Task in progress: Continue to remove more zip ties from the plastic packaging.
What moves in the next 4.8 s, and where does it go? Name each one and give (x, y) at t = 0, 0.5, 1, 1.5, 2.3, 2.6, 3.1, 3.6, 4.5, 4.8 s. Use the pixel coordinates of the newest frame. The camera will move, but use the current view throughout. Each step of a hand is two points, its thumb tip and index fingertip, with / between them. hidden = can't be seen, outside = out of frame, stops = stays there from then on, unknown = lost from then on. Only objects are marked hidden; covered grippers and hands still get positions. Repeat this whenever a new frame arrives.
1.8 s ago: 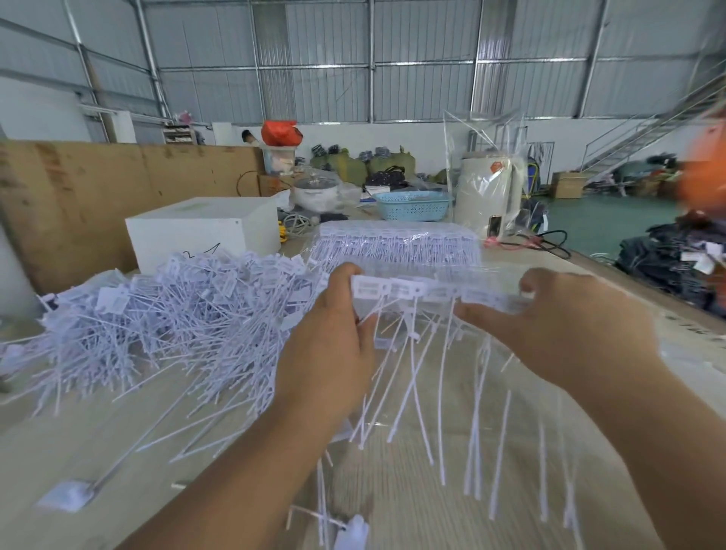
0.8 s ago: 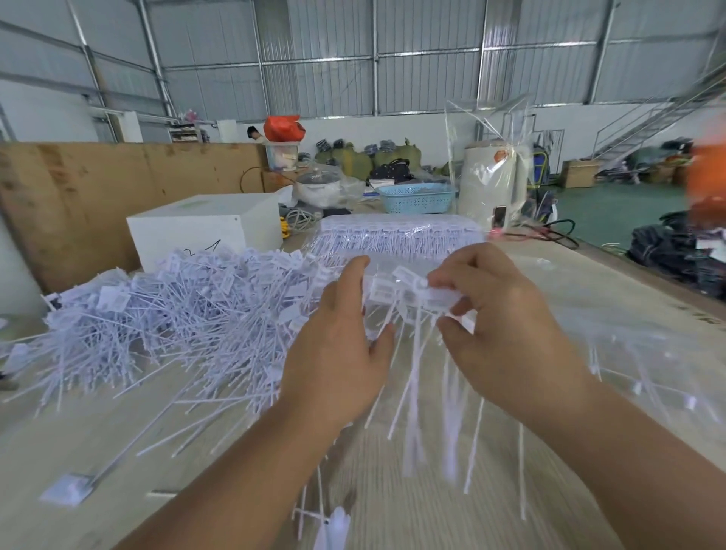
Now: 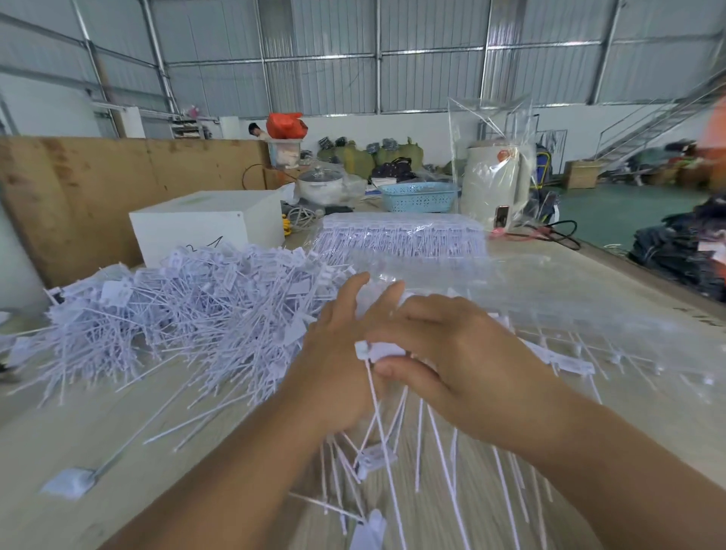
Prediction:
strip of white tag zip ties: (408, 365) (404, 374) (437, 360) (444, 339) (403, 314) (400, 302) (369, 279) (412, 262) (373, 281) (381, 275)
small bunch of loose white zip ties: (354, 482) (354, 482) (373, 406) (369, 367) (400, 410) stops
left hand: (402, 351)/(408, 280) (321, 300)/(337, 277) (390, 445)/(398, 358) (356, 355)/(361, 333) (368, 304)/(395, 314) (381, 287)/(406, 290) (277, 237)/(294, 254) (331, 271)/(332, 292) (358, 272)/(372, 276) (361, 274)/(375, 287)
right hand: (378, 365)/(362, 344) (312, 470)/(336, 342) (361, 397)/(374, 349) (397, 341)/(405, 315) (419, 313)/(391, 278) (412, 303)/(397, 262) (429, 297)/(431, 305) (532, 196)/(500, 211) (424, 295)/(410, 227) (407, 287)/(405, 244)

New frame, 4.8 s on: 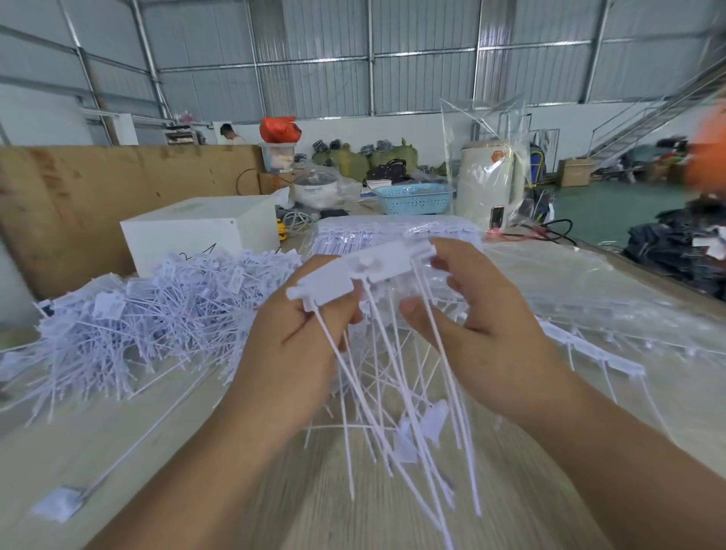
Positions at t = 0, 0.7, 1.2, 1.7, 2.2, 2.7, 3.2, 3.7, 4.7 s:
strip of white tag zip ties: (374, 284) (391, 322) (396, 335) (384, 344) (388, 350) (389, 347) (391, 355) (374, 357) (381, 350)
left hand: (354, 283)/(369, 296) (373, 326)/(357, 336) (337, 280)/(321, 319) (388, 345)/(320, 341) (369, 298)/(351, 326) (384, 347)/(401, 320) (392, 345)/(405, 347) (402, 399)/(351, 380) (420, 360)/(389, 366)
right hand: (402, 295)/(399, 251) (428, 292)/(399, 223) (448, 323)/(430, 322) (396, 336)/(395, 361) (387, 349)/(403, 378) (396, 343)/(412, 370) (396, 349)/(406, 370) (382, 355)/(428, 382) (401, 344)/(437, 369)

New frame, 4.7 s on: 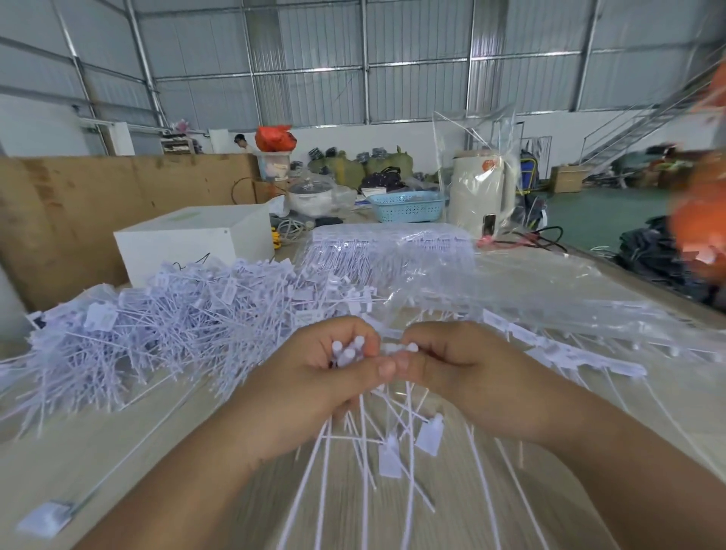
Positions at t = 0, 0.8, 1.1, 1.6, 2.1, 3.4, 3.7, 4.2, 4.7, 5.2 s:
strip of white tag zip ties: (369, 361) (368, 369) (371, 376) (362, 354) (365, 359) (366, 360) (366, 365) (342, 372) (358, 359) (358, 378)
left hand: (406, 370)/(376, 376) (393, 375)/(400, 365) (395, 386)/(400, 380) (381, 374)/(346, 363) (395, 388)/(399, 352) (386, 368)/(398, 352) (404, 389)/(406, 369) (367, 392)/(367, 387) (402, 375)/(388, 363) (383, 409)/(394, 395)
right hand: (389, 354)/(425, 378) (378, 351)/(387, 362) (396, 348)/(387, 346) (390, 342)/(425, 354) (378, 367)/(380, 346) (400, 352)/(396, 330) (389, 348)/(394, 334) (384, 367)/(426, 387) (387, 365)/(375, 336) (383, 393)/(419, 408)

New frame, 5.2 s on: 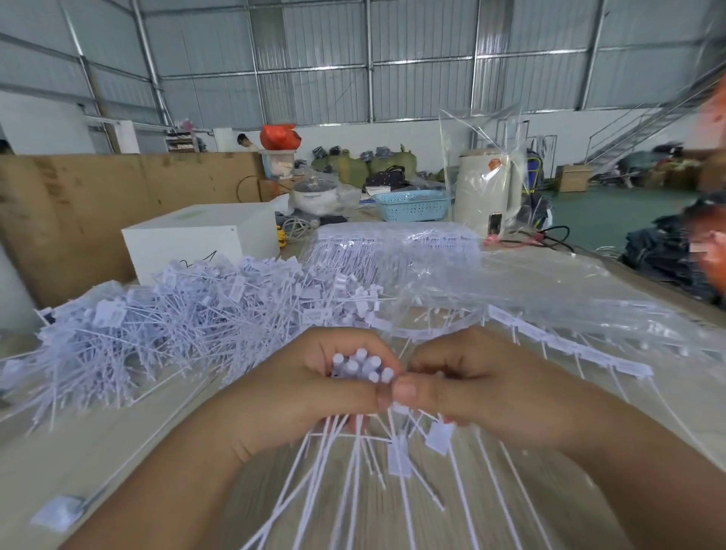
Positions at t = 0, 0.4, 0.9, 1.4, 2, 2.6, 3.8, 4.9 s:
strip of white tag zip ties: (369, 376) (350, 344) (387, 384) (372, 342) (385, 388) (375, 358) (370, 357) (381, 354)
left hand: (394, 407)/(406, 393) (390, 328)/(374, 333) (419, 416)/(440, 378) (418, 349)/(395, 336) (412, 422)/(441, 382) (418, 384)/(408, 356) (405, 368)/(401, 341) (411, 377)/(406, 323)
right hand: (395, 392)/(430, 407) (433, 283)/(479, 326) (389, 365)/(379, 349) (410, 309)/(434, 342) (399, 389)/(381, 306) (414, 319)/(438, 351) (402, 333)/(415, 350) (387, 324)/(393, 330)

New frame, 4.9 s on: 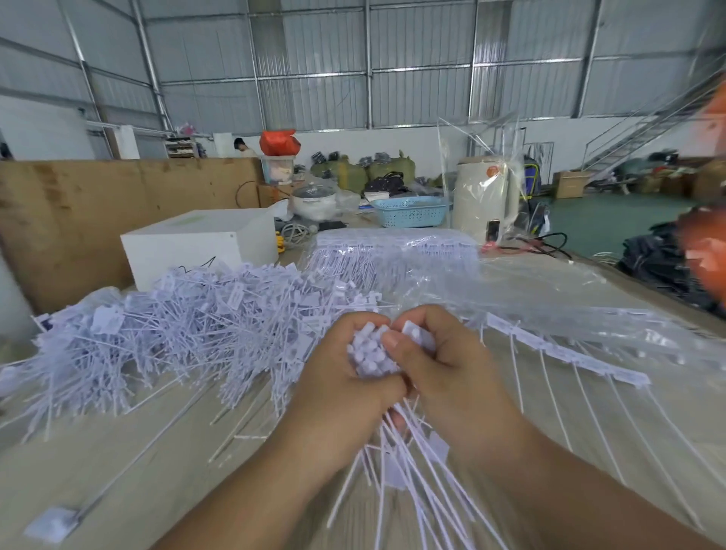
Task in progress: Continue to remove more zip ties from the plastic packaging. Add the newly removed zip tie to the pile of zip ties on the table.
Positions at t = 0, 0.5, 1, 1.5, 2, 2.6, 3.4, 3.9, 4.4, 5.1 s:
strip of white tag zip ties: (380, 363) (332, 316) (371, 318) (302, 329) (323, 319) (318, 337) hidden hidden hidden hidden
strip of white tag zip ties: (535, 344) (535, 344) (535, 344) (535, 344) (536, 344) (527, 300) (512, 274) (511, 257) (414, 349) (436, 394)
small bunch of loose white zip ties: (395, 459) (395, 459) (395, 459) (395, 459) (395, 459) (382, 436) (378, 429) (363, 423) (360, 443) (360, 443)
left hand: (410, 386)/(405, 332) (346, 322)/(300, 251) (413, 336)/(357, 300) (300, 339)/(286, 364) (357, 353)/(346, 324) (390, 394)/(392, 370) (391, 399)/(399, 369) (347, 365)/(377, 365) (360, 321)/(359, 280) (391, 409)/(414, 395)
right hand: (386, 333)/(392, 339) (329, 434)/(315, 375) (375, 378)/(344, 398) (363, 384)/(362, 367) (470, 340)/(470, 343) (485, 324)/(462, 290) (491, 263)/(483, 259) (505, 250)/(520, 243) (412, 350)/(418, 351) (406, 337)/(421, 364)

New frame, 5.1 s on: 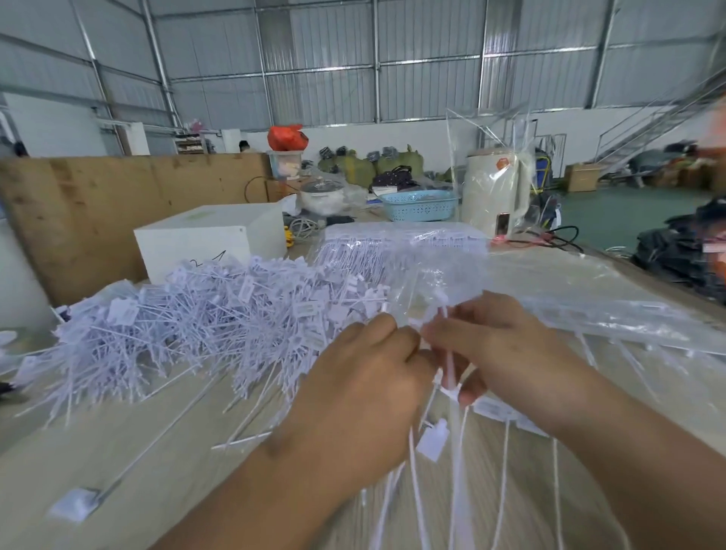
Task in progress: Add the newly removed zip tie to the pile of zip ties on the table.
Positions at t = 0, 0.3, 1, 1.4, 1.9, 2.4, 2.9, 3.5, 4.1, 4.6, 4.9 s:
strip of white tag zip ties: (448, 380) (452, 274) (439, 247) (429, 304) (431, 324) (465, 257) (449, 251) (425, 309) (432, 354) (430, 360) (410, 344)
left hand: (401, 398)/(424, 383) (395, 354)/(389, 267) (379, 302)/(375, 328) (394, 322)/(402, 297) (405, 336)/(408, 300) (407, 339)/(388, 295) (357, 298)/(350, 288) (364, 325)/(355, 317) (388, 342)/(403, 337) (406, 359)/(368, 363) (411, 339)/(356, 362)
right hand: (416, 325)/(432, 353) (494, 280)/(482, 297) (507, 276)/(546, 231) (438, 305)/(442, 253) (423, 341)/(414, 309) (496, 264)/(509, 273) (497, 275)/(505, 288) (491, 346)/(462, 330) (409, 361)/(416, 365) (396, 366)/(419, 371) (396, 338)/(420, 343)

